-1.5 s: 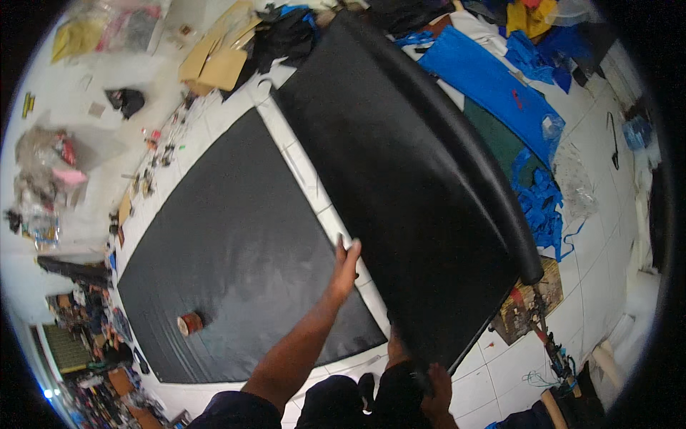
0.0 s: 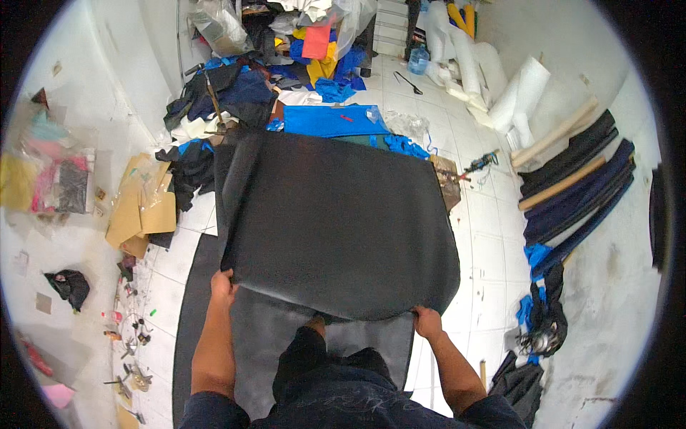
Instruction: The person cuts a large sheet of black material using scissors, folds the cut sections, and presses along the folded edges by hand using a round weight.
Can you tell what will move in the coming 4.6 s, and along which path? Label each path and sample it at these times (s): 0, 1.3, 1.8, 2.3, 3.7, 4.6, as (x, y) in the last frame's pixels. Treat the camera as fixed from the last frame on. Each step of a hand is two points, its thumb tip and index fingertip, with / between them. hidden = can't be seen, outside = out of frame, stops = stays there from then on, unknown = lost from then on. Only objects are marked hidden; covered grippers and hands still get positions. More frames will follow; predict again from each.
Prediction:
large black sheet on a roll: (338, 225) (282, 425) outside outside (298, 399) (275, 401)
left hand: (235, 270)/(235, 267) outside/(194, 426) outside outside (245, 417)/(242, 414) (214, 407)/(205, 402)
right hand: (417, 317)/(417, 312) outside outside outside outside outside

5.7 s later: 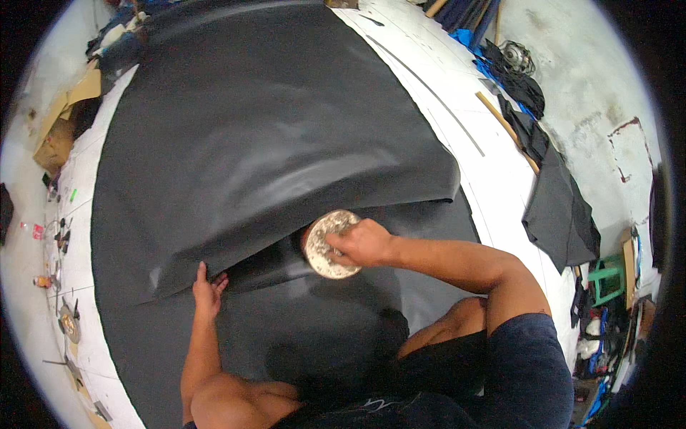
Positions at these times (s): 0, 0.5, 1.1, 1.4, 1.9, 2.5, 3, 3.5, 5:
large black sheet on a roll: (273, 145) (286, 157) (286, 153) (293, 153) (288, 154) (296, 159) (280, 199) (260, 201) (239, 170)
round red can weight: (332, 245) (348, 325) (354, 330) stops
left hand: (201, 264)/(211, 266) (209, 276)/(213, 281) (178, 284)/(182, 287) (171, 290)/(174, 291) (173, 295)/(176, 298) (177, 298)/(179, 302) (177, 304)/(178, 306) (193, 299)/(185, 306) (188, 293)/(182, 301)
right hand: (335, 257)/(339, 242) (345, 336)/(343, 319) (453, 204)/(457, 216) (453, 207)/(454, 215) (454, 214)/(455, 225) (455, 222)/(455, 233) (455, 215)/(461, 211) (399, 243)/(397, 223) (396, 257)/(388, 237)

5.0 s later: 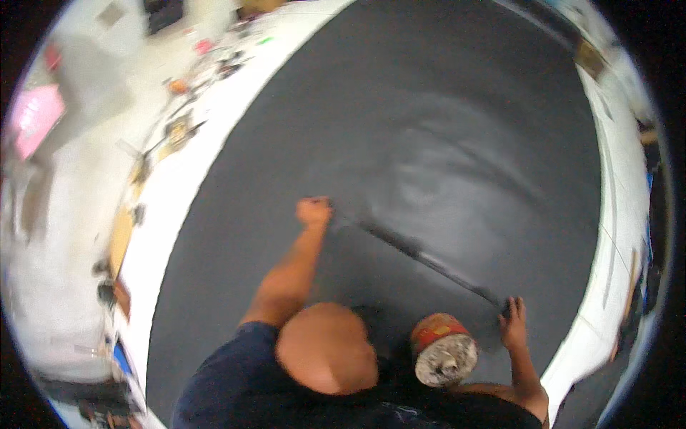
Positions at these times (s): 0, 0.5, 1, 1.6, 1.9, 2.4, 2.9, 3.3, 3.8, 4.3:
large black sheet on a roll: (439, 139) (513, 182) (464, 104) stops
round red can weight: (443, 352) (443, 352) (444, 353) (466, 325) (505, 281) (503, 271) stops
left hand: (333, 201)/(320, 203) (361, 227)/(356, 204) (363, 233)/(360, 201) (367, 230)/(362, 198) (363, 231)/(360, 199) (370, 243)/(365, 212) (438, 359)/(410, 359) (577, 336)/(558, 333) (653, 227)/(645, 228) unknown
right hand: (505, 322)/(515, 302) (496, 317)/(509, 298) (444, 362)/(452, 339) (471, 341)/(482, 331) (506, 291)/(519, 287) (502, 285)/(514, 269) outside unknown

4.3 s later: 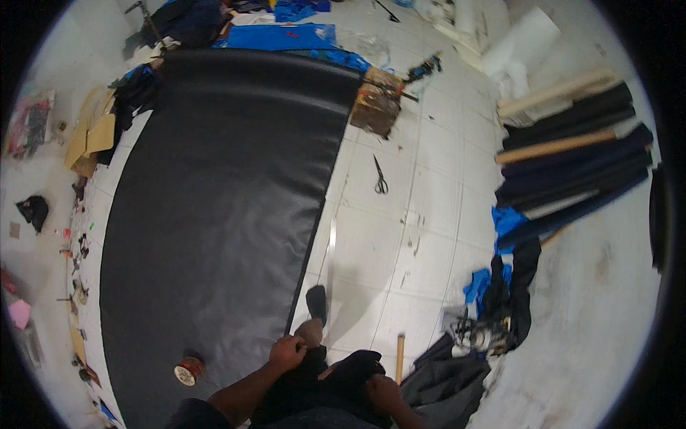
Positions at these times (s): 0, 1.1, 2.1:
large black sheet on a roll: (225, 204) (225, 204) (269, 218)
left hand: (302, 350)/(299, 345) (309, 277)/(314, 289) (296, 283)/(296, 282)
right hand: (365, 386)/(370, 386) (334, 189)/(330, 188) (376, 185)/(379, 179)

